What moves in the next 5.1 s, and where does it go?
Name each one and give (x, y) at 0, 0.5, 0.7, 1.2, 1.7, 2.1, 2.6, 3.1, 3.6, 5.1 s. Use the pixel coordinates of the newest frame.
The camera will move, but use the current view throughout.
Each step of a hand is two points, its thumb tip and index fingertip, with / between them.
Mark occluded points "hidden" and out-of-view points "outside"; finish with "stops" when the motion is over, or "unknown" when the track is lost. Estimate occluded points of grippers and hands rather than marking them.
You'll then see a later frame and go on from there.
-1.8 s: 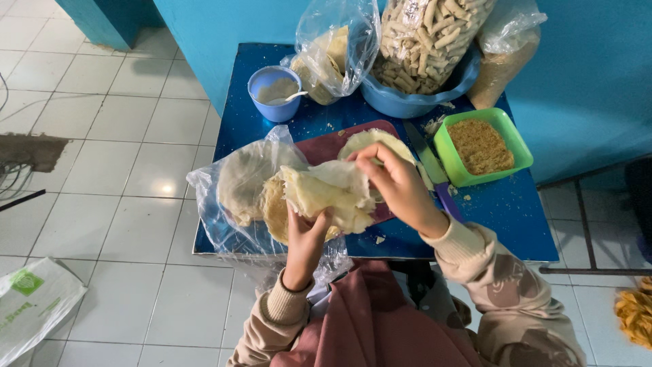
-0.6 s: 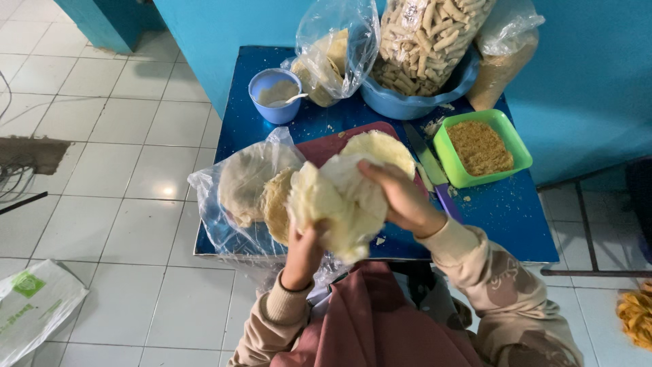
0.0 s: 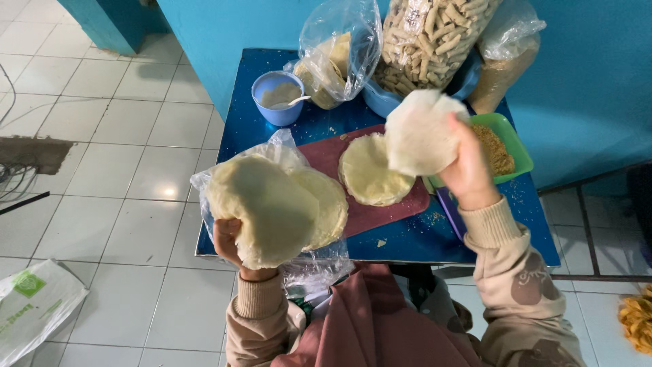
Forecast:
bunch of round pastry wrappers: (263, 209) (286, 211) (285, 209) (292, 210) (327, 195) (328, 205) (302, 203) (280, 215) (289, 209) (327, 191)
thin round pastry wrapper: (423, 133) (378, 167) (377, 167) (377, 168) (379, 167) (379, 167) (379, 167) hidden hidden hidden
thin round pastry wrapper: hidden hidden hidden hidden hidden (361, 181) (385, 139) (379, 155) (377, 165) (378, 165)
left hand: (240, 218)/(248, 195) (257, 221)/(268, 190) (260, 221)/(272, 187) (269, 220)/(278, 191) (330, 210)/(317, 182) (317, 217)/(316, 185) (265, 216)/(279, 194) (251, 213)/(265, 197) (257, 210)/(272, 195) (330, 205)/(324, 184)
right hand: (451, 118)/(431, 107) (355, 188)/(352, 158) (353, 189)/(348, 159) (368, 181)/(351, 157) (345, 216)/(332, 174) (380, 153)/(358, 156) (435, 107)/(415, 105) (397, 145)/(387, 133) (372, 184)/(357, 164) (347, 208)/(348, 185)

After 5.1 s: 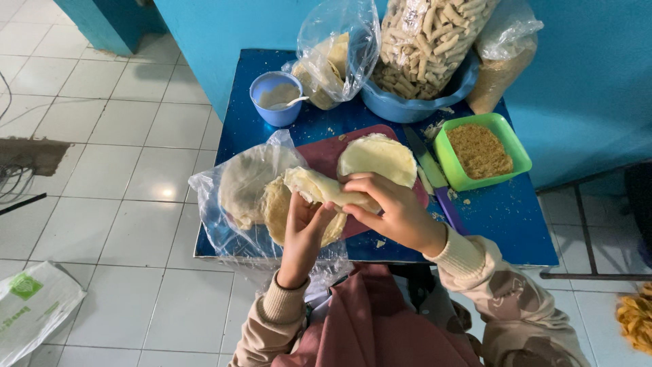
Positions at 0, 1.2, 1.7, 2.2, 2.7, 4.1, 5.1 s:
bunch of round pastry wrappers: (326, 192) (321, 203) (323, 201) (320, 203) (319, 207) (332, 211) (332, 214)
left hand: (329, 205)/(323, 185) (339, 215)/(335, 210) (340, 214)/(333, 210) (342, 216)/(335, 210) (345, 220)/(336, 215) (344, 226)/(334, 214) (335, 230)/(327, 214)
right hand: (346, 209)/(347, 186) (355, 202)/(353, 192) (357, 199)/(356, 194) (355, 208)/(353, 200) (355, 217)/(355, 205) (363, 192)/(365, 181) (373, 195)/(366, 190)

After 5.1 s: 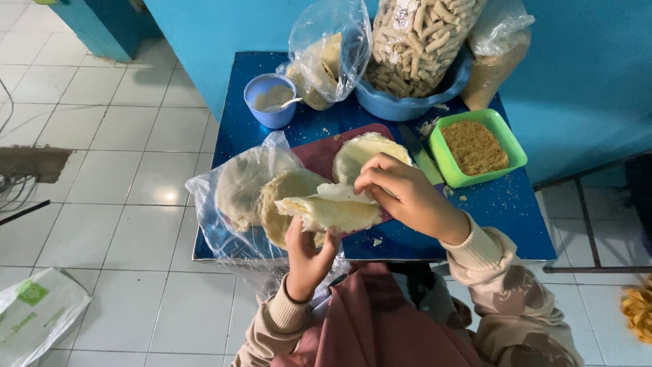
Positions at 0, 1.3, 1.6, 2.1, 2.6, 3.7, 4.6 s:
bunch of round pastry wrappers: (330, 213) (339, 224) (338, 227) (306, 219) (294, 221) (308, 221) (312, 222)
thin round pastry wrapper: (341, 192) (353, 200) (356, 202) (374, 167) (404, 141) (371, 168) (371, 169)
left hand: (334, 229)/(326, 214) (333, 243)/(330, 215) (317, 245)/(324, 209) (268, 240)/(277, 198) (258, 231)/(273, 197) (278, 225)/(290, 193) (283, 225)/(293, 192)
right hand: (369, 194)/(362, 189) (340, 211)/(340, 194) (349, 183)/(354, 178) (385, 131)/(395, 138) (414, 108)/(413, 123) (378, 144)/(382, 145) (382, 140)/(386, 140)

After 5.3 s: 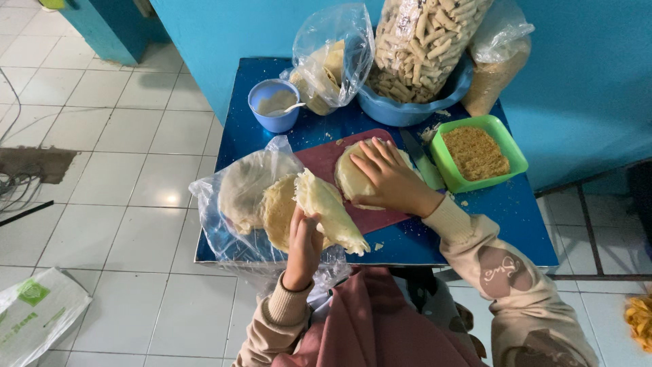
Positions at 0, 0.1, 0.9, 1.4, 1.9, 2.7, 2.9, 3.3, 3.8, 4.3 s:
bunch of round pastry wrappers: (329, 211) (330, 211) (340, 200) (337, 203) (342, 209) (346, 215) (348, 218) (331, 222) (290, 229) (284, 227)
thin round pastry wrapper: hidden hidden hidden hidden hidden (348, 193) (343, 201) (363, 191) (393, 159) (424, 123)
left hand: (315, 224)/(316, 214) (319, 223)/(318, 213) (341, 214)/(339, 200) (349, 216)/(343, 202) (343, 215)/(335, 192) (339, 220)/(327, 191) (348, 223)/(336, 192) (305, 238)/(307, 204) (265, 235)/(271, 227) (253, 235)/(267, 210)
right hand: (354, 204)/(355, 156) (353, 203)/(354, 156) (359, 225)/(367, 208) (361, 211)/(364, 203) (356, 204)/(352, 195) (368, 197)/(359, 187) (347, 200)/(345, 196) (375, 151)/(380, 150) (412, 117)/(414, 124) (441, 87)/(438, 91)

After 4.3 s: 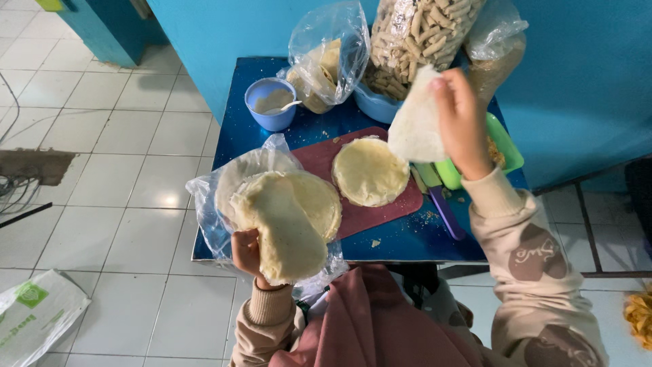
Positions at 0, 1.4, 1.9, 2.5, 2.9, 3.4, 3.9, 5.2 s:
bunch of round pastry wrappers: (282, 226) (329, 199) (332, 209) (303, 209) (298, 217) (303, 217) (304, 216) (315, 212)
thin round pastry wrapper: (420, 120) (372, 168) (372, 168) (372, 168) hidden hidden hidden hidden
thin round pastry wrapper: hidden hidden (346, 190) (373, 143) (371, 171) stops
left hand: (251, 234)/(265, 209) (328, 210)/(314, 185) (335, 211)/(321, 188) (276, 219)/(280, 191) (273, 218)/(281, 195) (280, 214)/(286, 189) (283, 211)/(288, 185) (303, 215)/(304, 198)
right hand: (437, 85)/(435, 89) (344, 211)/(345, 192) (348, 175)/(346, 171) (385, 103)/(389, 110) (362, 177)/(358, 168) (383, 156)/(389, 156) (383, 156)/(386, 151) (348, 191)/(358, 185)

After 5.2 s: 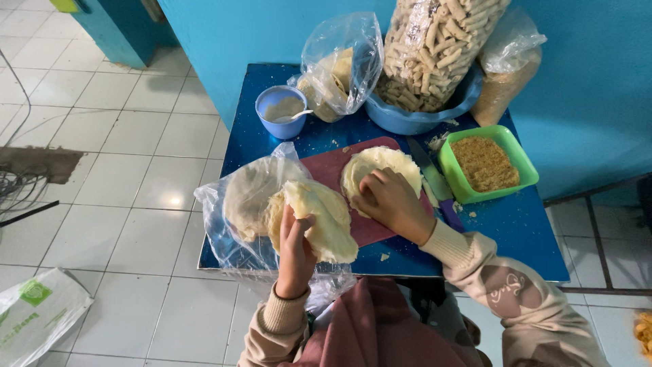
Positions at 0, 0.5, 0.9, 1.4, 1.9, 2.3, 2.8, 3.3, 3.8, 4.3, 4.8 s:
bunch of round pastry wrappers: (321, 220) (324, 219) (341, 211) (339, 205) (343, 212) (345, 218) (326, 222) (298, 232) (303, 235) (308, 235) (308, 234)
thin round pastry wrapper: hidden hidden hidden hidden (353, 198) (357, 194) (378, 187) (394, 183) (382, 179) stops
left hand: (310, 224)/(311, 206) (312, 221)/(310, 192) (332, 215)/(329, 194) (329, 212)/(331, 199) (342, 222)/(337, 205) (348, 242)/(349, 229) (285, 241)/(301, 212) (259, 232)/(279, 210) (269, 233)/(285, 218) (276, 231)/(292, 205) (276, 230)/(292, 205)
right hand: (355, 200)/(366, 195) (354, 199)/(362, 193) (357, 202)/(356, 192) (346, 227)/(354, 204) (365, 201)/(369, 195) (363, 184)/(351, 180) (380, 148)/(381, 135) (393, 138)/(396, 131) (352, 175)/(352, 170) (383, 207)/(387, 192) (379, 207)/(383, 201)

